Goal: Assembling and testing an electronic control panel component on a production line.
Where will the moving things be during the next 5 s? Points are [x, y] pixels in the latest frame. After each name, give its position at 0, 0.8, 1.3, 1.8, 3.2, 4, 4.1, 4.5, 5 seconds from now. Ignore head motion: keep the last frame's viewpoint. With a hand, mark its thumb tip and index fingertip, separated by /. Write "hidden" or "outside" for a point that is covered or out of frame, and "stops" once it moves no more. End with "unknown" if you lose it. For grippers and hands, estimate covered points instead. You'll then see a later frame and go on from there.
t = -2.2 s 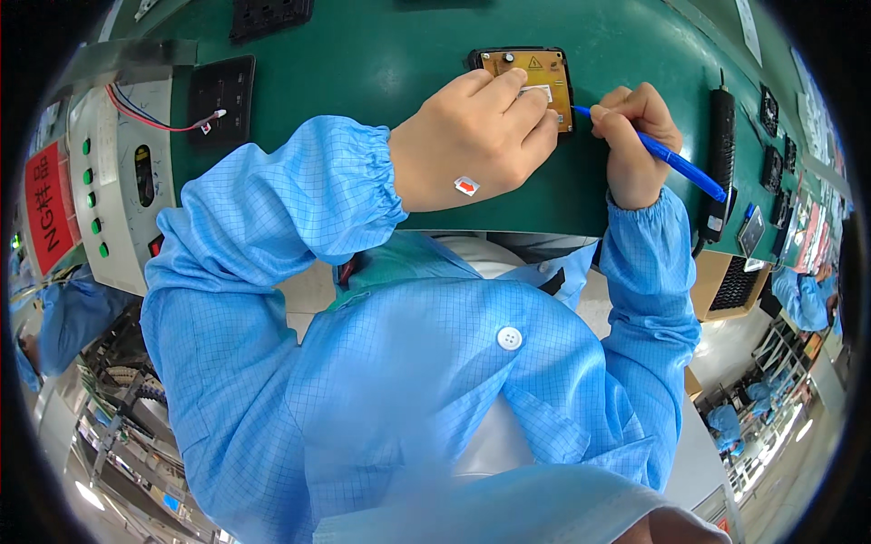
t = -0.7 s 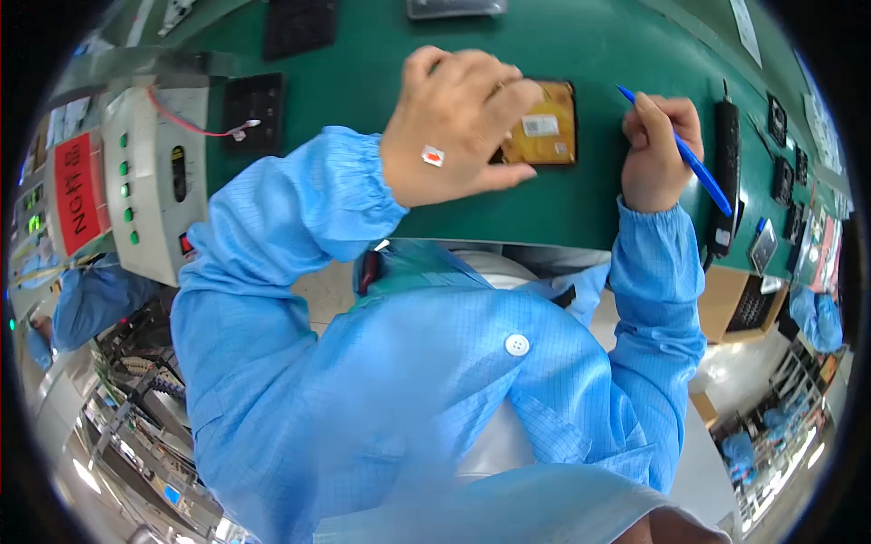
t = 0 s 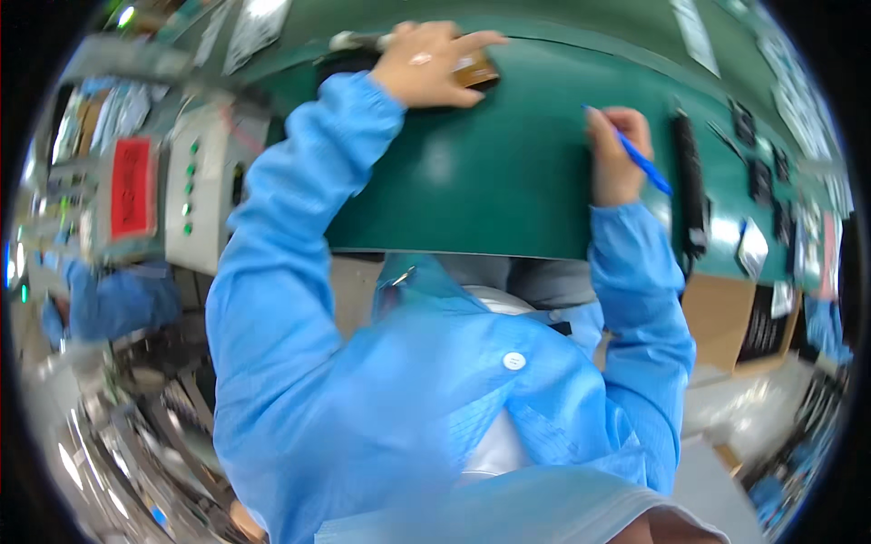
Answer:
black control panel with yellow circuit board: [468, 68] [454, 79] stops
blue pen: [630, 150] [546, 105] [559, 112] stops
black display panel housing: [302, 145] [302, 145] [318, 162] [314, 208] [270, 253] [285, 203] stops
red test cable with connector: [250, 156] [250, 156] [250, 156] [250, 156] [278, 180] [281, 140] stops
left hand: [471, 88]/[496, 47] [327, 164]/[301, 134] [346, 192]/[295, 151] [331, 252]/[275, 195] [292, 260]/[270, 241] [254, 243]/[209, 239] [241, 242]/[205, 248] [231, 246]/[200, 257] [228, 246]/[200, 254]
right hand: [591, 110]/[600, 114] [581, 104]/[579, 79] [588, 106]/[594, 85] [355, 188]/[344, 178] [294, 216]/[284, 210] [308, 176]/[301, 183] stops

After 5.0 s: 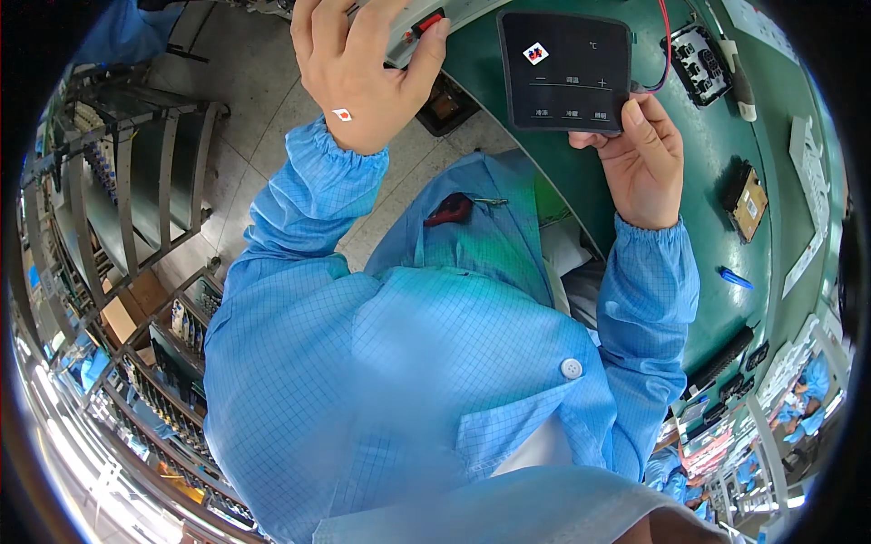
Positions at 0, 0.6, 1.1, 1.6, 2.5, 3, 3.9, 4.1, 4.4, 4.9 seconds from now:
left hand: [430, 20]/outside [426, 14]/outside [424, 16]/outside [448, 33]/outside [445, 27]/outside [443, 25]/outside [446, 27]/outside [447, 26]/outside [443, 26]/outside [560, 140]/[538, 18]

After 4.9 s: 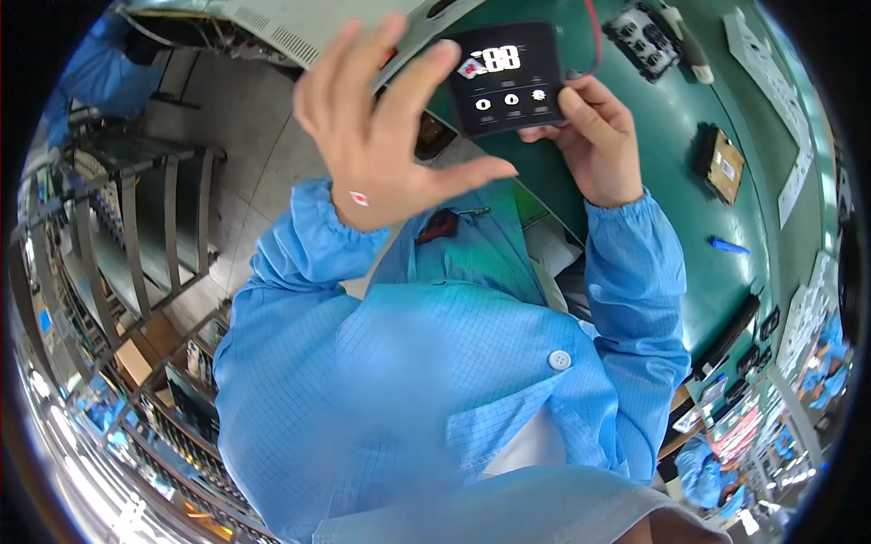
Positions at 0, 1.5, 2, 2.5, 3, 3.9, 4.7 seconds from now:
black display panel housing: [506, 78] [692, 281] stops
red test cable with connector: [596, 37] [626, 44] stops
black electric screwdriver: [727, 336] [701, 398] [722, 368] [721, 432] [732, 403] [738, 403] [766, 373]
left hand: [510, 140]/[459, 36] [691, 357]/[720, 373] [673, 384]/[691, 349] [688, 321]/[700, 323] [683, 306]/[692, 310] [693, 322]/[699, 316] [696, 303]/[704, 282]
right hand: [574, 92]/[552, 83] [679, 401]/[716, 393] [686, 432]/[708, 448] [730, 424]/[741, 440] [745, 382]/[755, 404] [748, 384]/[761, 399] [778, 347]/[786, 361]

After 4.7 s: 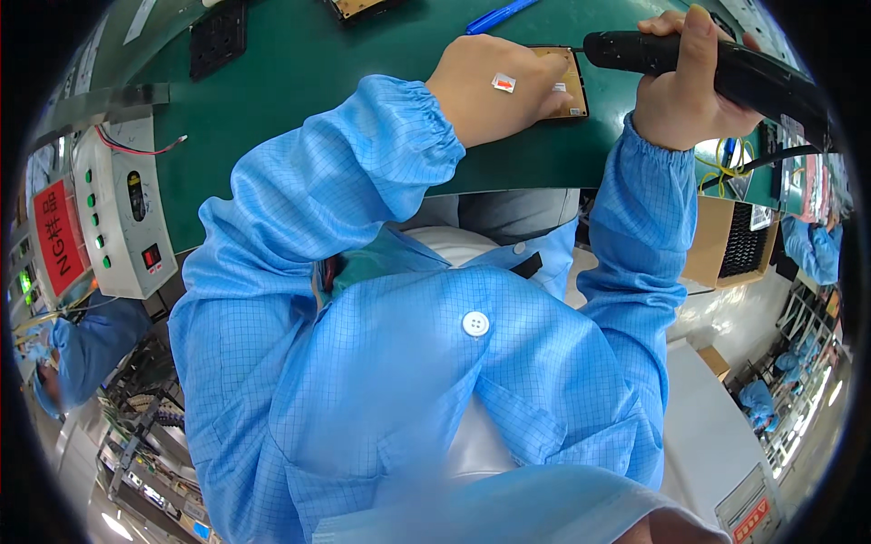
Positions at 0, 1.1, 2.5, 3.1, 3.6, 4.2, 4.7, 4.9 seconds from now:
black electric screwdriver: [708, 65] [673, 65] [669, 136] [594, 151] [573, 138] [728, 136] [707, 93] [700, 91]
left hand: [559, 99]/[547, 68] [502, 36]/[507, 29] [464, 40]/[476, 62] [523, 121]/[525, 106] [526, 117]/[527, 103] [321, 18]/[340, 21] [205, 2]/[209, 5] [206, 19]/[211, 21]
right hand: [693, 16]/[740, 28] [672, 8]/[731, 12] [715, 101]/[780, 94] [644, 100]/[726, 90] [640, 78]/[724, 75] [764, 154]/[754, 133] [733, 135]/[710, 110] [726, 131]/[706, 110]

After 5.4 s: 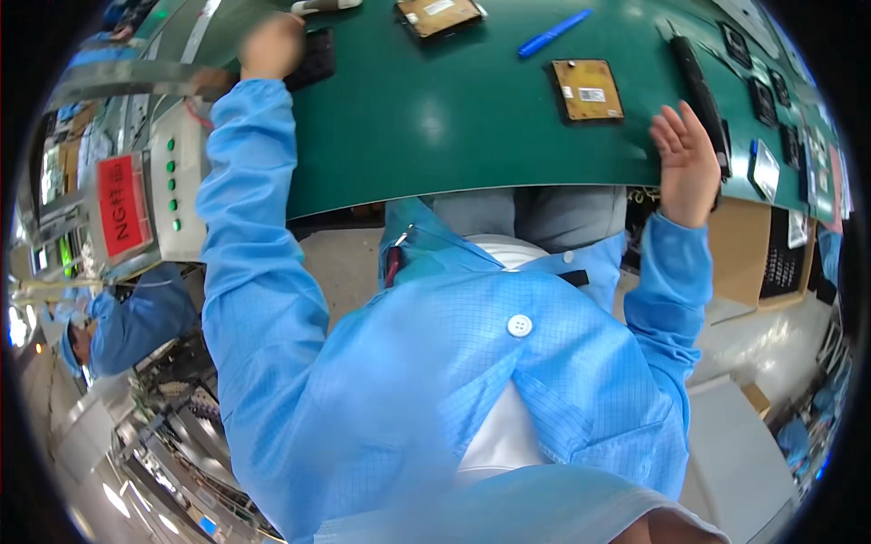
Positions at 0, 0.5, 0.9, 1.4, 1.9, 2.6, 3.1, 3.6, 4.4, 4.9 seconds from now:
black display panel housing: [585, 92] [582, 98] [527, 121] [529, 129] [491, 120] [486, 130] [474, 121] [468, 115] hidden hidden
white and yellow circuit board: [588, 90] [587, 96] [538, 121] [552, 136] [571, 117] [571, 122] [574, 121] [592, 95] [587, 95] [586, 88]
left hand: [289, 28]/[296, 19] [452, 87]/[441, 31] [547, 171]/[531, 52] [529, 159]/[568, 82] [522, 186]/[487, 29] [524, 194]/[475, 29] [497, 186]/[462, 37] [485, 183]/[446, 29] unknown
right hand: [693, 122]/[679, 104] [566, 107]/[608, 72] [552, 144]/[546, 105] [547, 156]/[533, 121] [605, 144]/[575, 104] [608, 149]/[577, 106] [616, 148]/[585, 105] [618, 117]/[598, 88] [612, 120]/[590, 88] [609, 112]/[588, 84]

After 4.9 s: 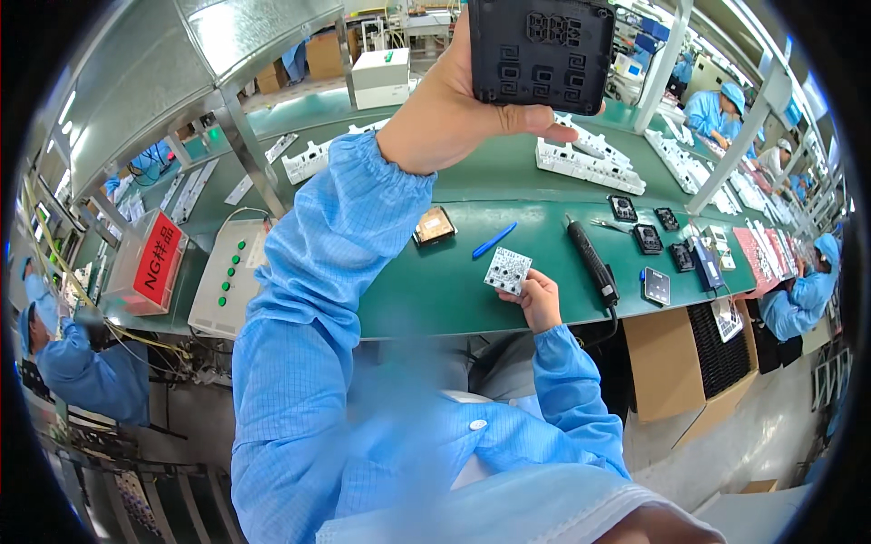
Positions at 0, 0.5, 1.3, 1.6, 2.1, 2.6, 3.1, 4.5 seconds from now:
black display panel housing: [540, 49] [578, 24] [588, 23] [587, 19] [589, 20] [590, 21] [591, 21] [590, 29]
left hand: [548, 122]/outside [585, 108]/outside [591, 109]/outside [594, 102]/outside [596, 110]/outside [596, 111]/outside [594, 112]/outside [583, 117]/outside

